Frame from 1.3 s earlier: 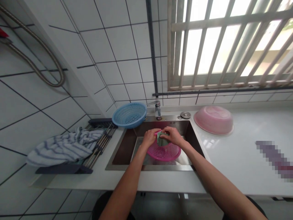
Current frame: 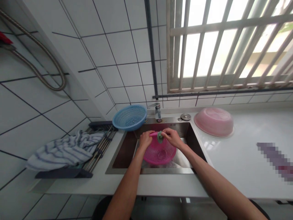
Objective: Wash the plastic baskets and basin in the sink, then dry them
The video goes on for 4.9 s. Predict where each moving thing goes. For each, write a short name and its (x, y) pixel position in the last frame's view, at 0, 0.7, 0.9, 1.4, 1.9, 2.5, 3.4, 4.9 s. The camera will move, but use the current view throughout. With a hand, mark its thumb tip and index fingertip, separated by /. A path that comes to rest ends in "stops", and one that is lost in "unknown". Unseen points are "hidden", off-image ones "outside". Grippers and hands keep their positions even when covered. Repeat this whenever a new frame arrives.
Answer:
left hand: (150, 137)/(155, 131) (153, 138)/(159, 133) (150, 136)/(156, 131) (154, 136)/(158, 128) (155, 137)/(161, 133) (156, 136)/(162, 133) (156, 137)/(163, 133) (152, 135)/(158, 131)

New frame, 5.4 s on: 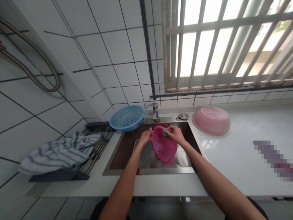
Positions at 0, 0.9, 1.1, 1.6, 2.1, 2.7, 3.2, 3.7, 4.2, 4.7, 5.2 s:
bright pink perforated plastic basket: (164, 145) (154, 148) (155, 144) (156, 144) (159, 146) (158, 146) (162, 144) (157, 150) (159, 145) stops
small green cleaning cloth: (166, 133) (165, 134) (168, 128) (159, 131) (158, 132) (157, 136) (166, 128) (157, 138) (158, 135) (164, 131) (166, 130)
left hand: (151, 128)/(154, 132) (158, 132)/(159, 135) (155, 132)/(158, 136) (156, 130)/(157, 135) (155, 130)/(157, 134) (154, 129)/(156, 136) (156, 130)/(157, 135) (155, 131)/(157, 137) (157, 131)/(159, 136) (158, 132)/(159, 136) (157, 131)/(157, 138)
right hand: (165, 132)/(167, 132) (166, 128)/(165, 128) (169, 126)/(168, 126) (161, 133)/(158, 132) (158, 136)/(156, 136) (157, 138)/(154, 138) (166, 129)/(164, 128) (156, 140)/(153, 140) (159, 138)/(156, 137) (165, 131)/(164, 131) (167, 131)/(165, 130)

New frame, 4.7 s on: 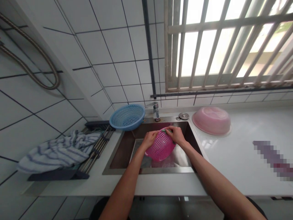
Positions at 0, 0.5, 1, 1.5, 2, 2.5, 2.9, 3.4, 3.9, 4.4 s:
bright pink perforated plastic basket: (160, 145) (160, 145) (164, 141) (161, 145) (159, 146) (159, 145) (161, 144) (158, 147) (158, 148) (161, 143)
small green cleaning cloth: (164, 131) (166, 130) (165, 130) (162, 131) (159, 135) (157, 135) (164, 130) stops
right hand: (166, 131)/(164, 130) (167, 130)/(166, 130) (165, 131)/(164, 130) (164, 132)/(162, 131) (159, 138)/(157, 138) (159, 138)/(156, 138) (165, 131)/(164, 131) (164, 133)/(162, 133) (163, 133)/(161, 133) (164, 131)/(163, 131)

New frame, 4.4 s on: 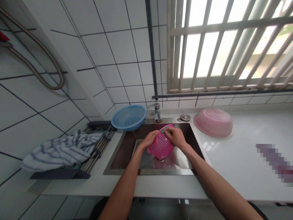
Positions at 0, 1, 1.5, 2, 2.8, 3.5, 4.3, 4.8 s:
bright pink perforated plastic basket: (162, 144) (157, 150) (156, 149) (156, 148) (159, 148) stops
small green cleaning cloth: (164, 131) (158, 138) (157, 141) (159, 138) (159, 138) (162, 136) (176, 134) (178, 134)
right hand: (165, 132)/(164, 132) (159, 143)/(157, 143) (159, 143)/(158, 144) (161, 141)/(159, 141) (158, 140)/(158, 138) (162, 138)/(161, 137) (175, 125)/(175, 124) (178, 124)/(179, 129)

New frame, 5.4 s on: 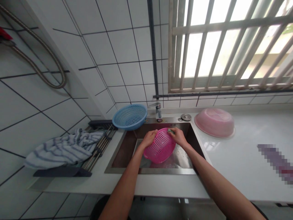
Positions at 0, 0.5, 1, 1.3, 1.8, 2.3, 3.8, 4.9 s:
small green cleaning cloth: (171, 132) (169, 135) (167, 136) (166, 137) (164, 139) (161, 142) (170, 135) (165, 133)
right hand: (169, 133)/(167, 131) (166, 133)/(164, 131) (165, 133)/(163, 131) (164, 134)/(163, 132) (163, 135)/(160, 135) (159, 139)/(157, 138) (168, 132)/(168, 130) (165, 134)/(163, 133)

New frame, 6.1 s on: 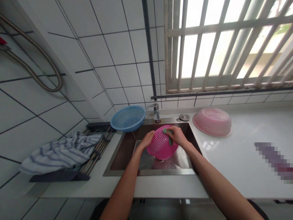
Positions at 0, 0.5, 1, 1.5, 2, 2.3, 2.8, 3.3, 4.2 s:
bright pink perforated plastic basket: (162, 144) (158, 148) (157, 148) (157, 149) (159, 147) (157, 150) (158, 149) (158, 150) (161, 144)
small green cleaning cloth: (168, 135) (163, 140) (162, 142) (163, 140) (165, 137) (160, 140) (166, 138) (163, 141) (166, 137)
left hand: (155, 131)/(157, 136) (155, 131)/(154, 139) (154, 131)/(154, 139) (154, 131)/(153, 139) (153, 132)/(156, 137) (154, 131)/(153, 139) (155, 131)/(151, 139) (155, 131)/(152, 140) (154, 131)/(155, 136)
right hand: (166, 133)/(164, 131) (161, 137)/(159, 136) (160, 140)/(158, 139) (161, 138)/(159, 137) (163, 136)/(161, 134) (159, 139)/(157, 138) (163, 137)/(162, 135) (161, 139)/(159, 138) (164, 134)/(162, 133)

